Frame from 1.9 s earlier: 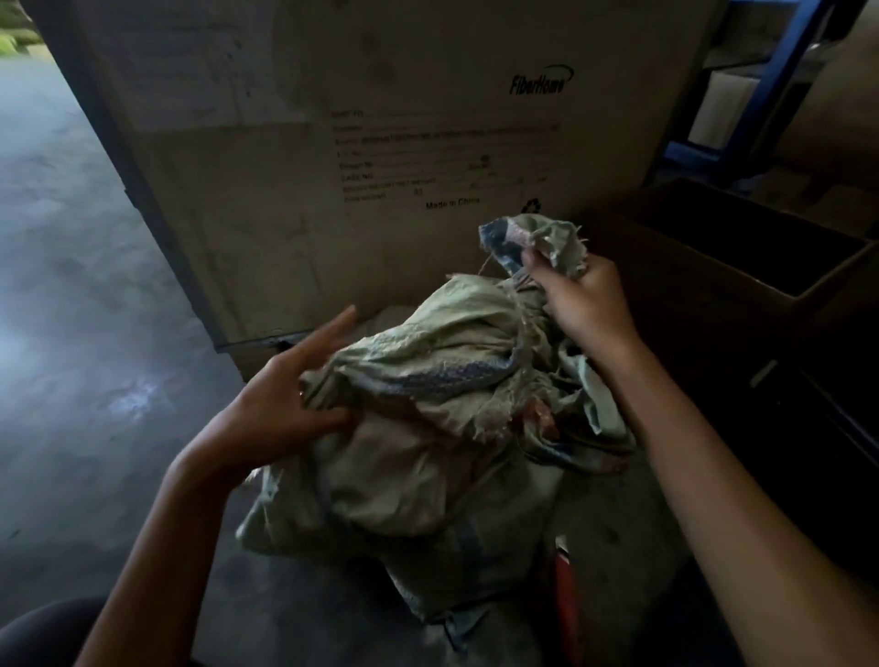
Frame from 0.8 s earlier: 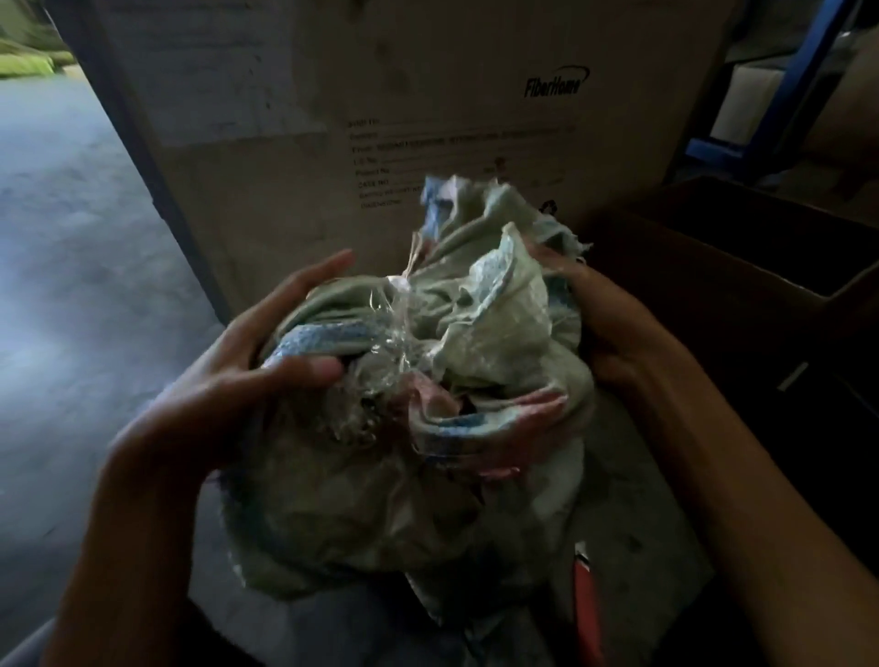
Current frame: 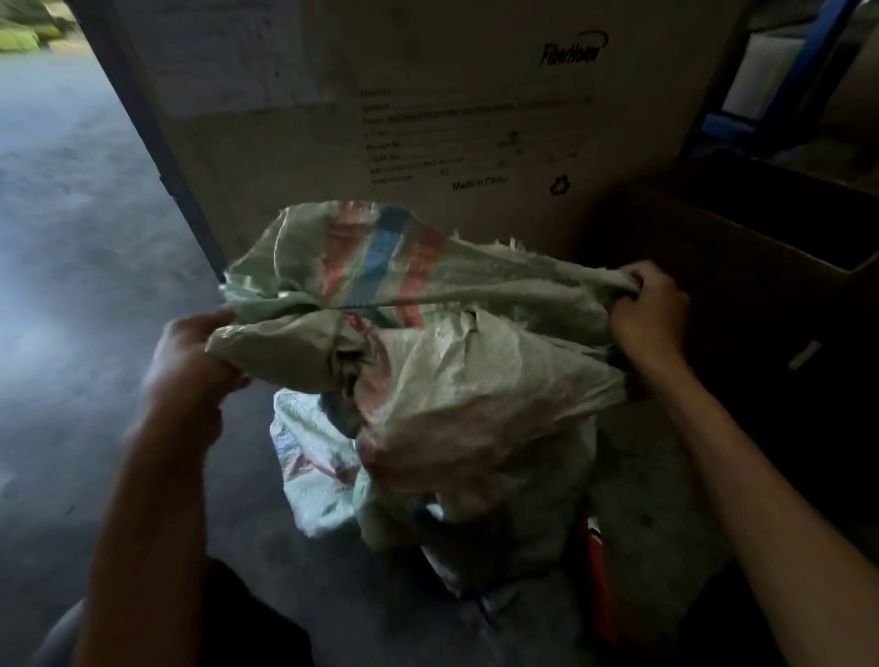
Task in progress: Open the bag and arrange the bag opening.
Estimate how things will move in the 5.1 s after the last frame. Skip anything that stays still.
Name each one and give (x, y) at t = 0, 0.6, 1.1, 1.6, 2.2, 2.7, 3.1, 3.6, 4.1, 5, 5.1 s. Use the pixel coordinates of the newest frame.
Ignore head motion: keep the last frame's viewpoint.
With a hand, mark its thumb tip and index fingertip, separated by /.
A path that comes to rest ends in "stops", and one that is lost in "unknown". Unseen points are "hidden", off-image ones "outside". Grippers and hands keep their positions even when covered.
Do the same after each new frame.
pale green striped woven sack: (439, 378) (441, 428) (450, 393) (454, 294) hidden hidden outside outside outside outside outside
right hand: (621, 300)/(608, 278) (501, 455)/(506, 359) (529, 371)/(525, 341) (521, 316)/(511, 334) unknown

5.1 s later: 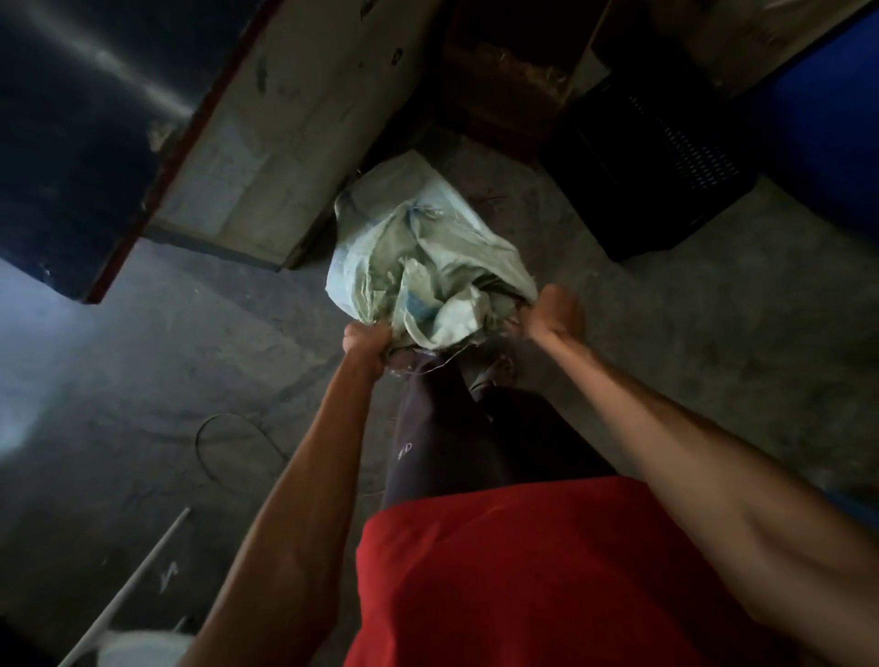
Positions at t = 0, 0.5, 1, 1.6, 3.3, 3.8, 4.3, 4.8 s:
pale green striped woven sack: (426, 261) (441, 258) (433, 259) (445, 257) (443, 273) (433, 197) outside outside
bunch of black parcels with white labels: hidden hidden hidden hidden hidden (426, 166) (649, 245) outside
left hand: (408, 327)/(389, 329) (348, 330)/(329, 337) (425, 309)/(359, 243) (459, 325)/(455, 326) (457, 258)/(446, 225) (322, 60)/(365, 86) outside outside
right hand: (519, 307)/(538, 307) (576, 265)/(596, 265) (528, 251)/(519, 249) (549, 257)/(566, 265) (508, 253)/(503, 287) (528, 139)/(514, 138) outside outside

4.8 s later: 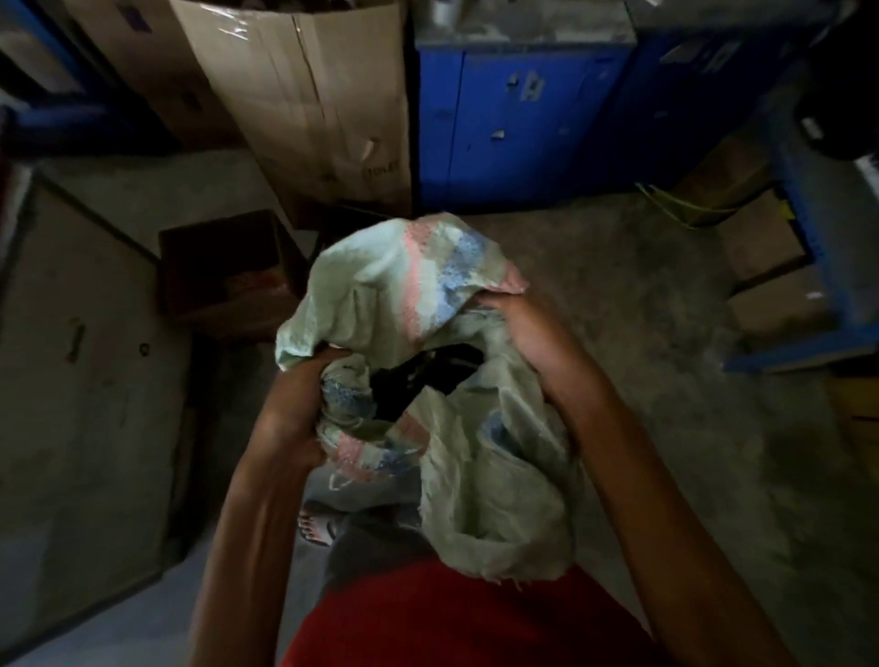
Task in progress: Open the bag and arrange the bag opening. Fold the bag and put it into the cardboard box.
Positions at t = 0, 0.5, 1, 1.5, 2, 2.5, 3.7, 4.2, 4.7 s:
pale green striped woven sack: (433, 385) (573, 351) (520, 311) (420, 244) (411, 292) (433, 315) (499, 393) hidden hidden
bunch of black parcels with white labels: (423, 378) (542, 344) (518, 298) hidden hidden hidden hidden hidden hidden
left hand: (350, 354)/(378, 364) (498, 319)/(508, 328) (445, 260)/(467, 273) (356, 217)/(369, 215) (356, 255)/(368, 253) (380, 270)/(381, 282) (586, 401)/(592, 380) unknown
right hand: (469, 301)/(462, 294) (612, 296)/(601, 299) (577, 270)/(560, 279) (467, 203)/(458, 202) (388, 248)/(400, 250) (433, 277)/(433, 280) (544, 432)/(537, 436) unknown

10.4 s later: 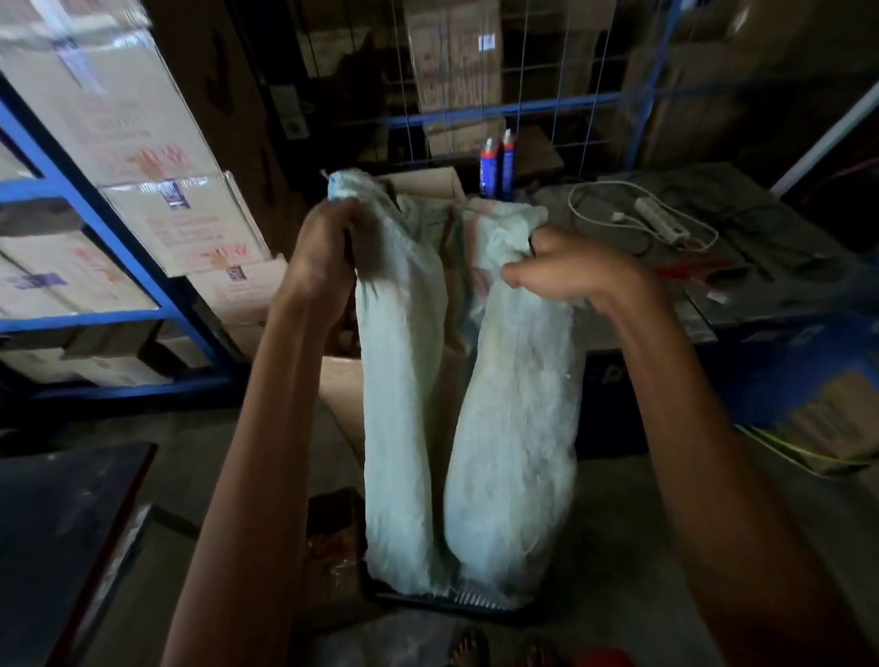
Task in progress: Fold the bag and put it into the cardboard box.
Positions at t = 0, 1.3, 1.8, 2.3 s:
pale green striped woven sack: (460, 392) (510, 314) (493, 264) (499, 275)
left hand: (364, 217)/(383, 209) (531, 188)/(488, 101) (474, 303)/(472, 282) (512, 209)/(507, 208)
right hand: (502, 275)/(509, 276) (489, 237)/(495, 215) (485, 106)/(497, 105) (451, 327)/(464, 297)

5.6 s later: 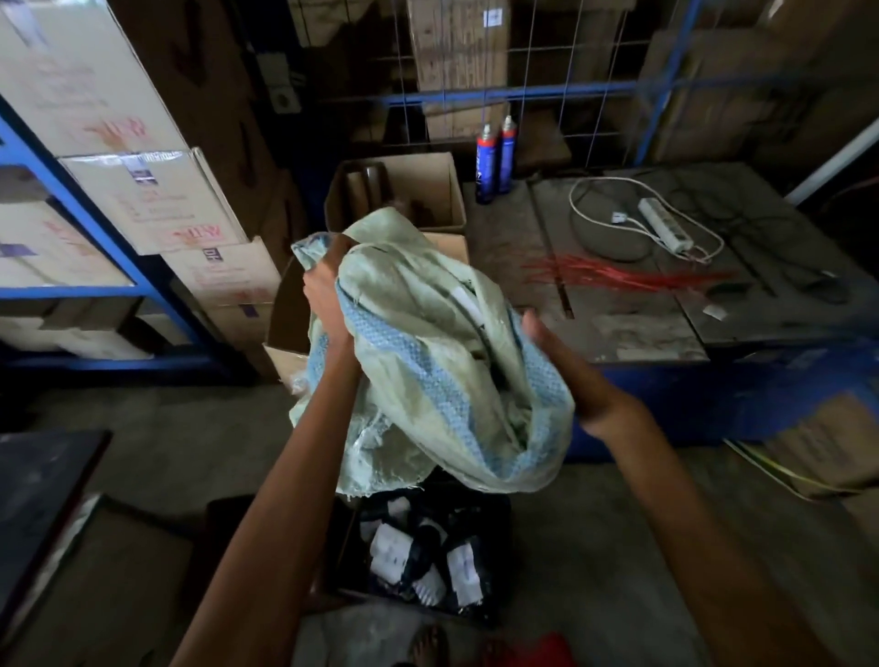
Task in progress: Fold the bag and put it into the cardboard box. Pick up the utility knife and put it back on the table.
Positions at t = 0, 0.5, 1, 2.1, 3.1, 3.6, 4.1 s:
pale green striped woven sack: hidden (427, 429) (346, 463) (224, 538) (253, 573) hidden hidden

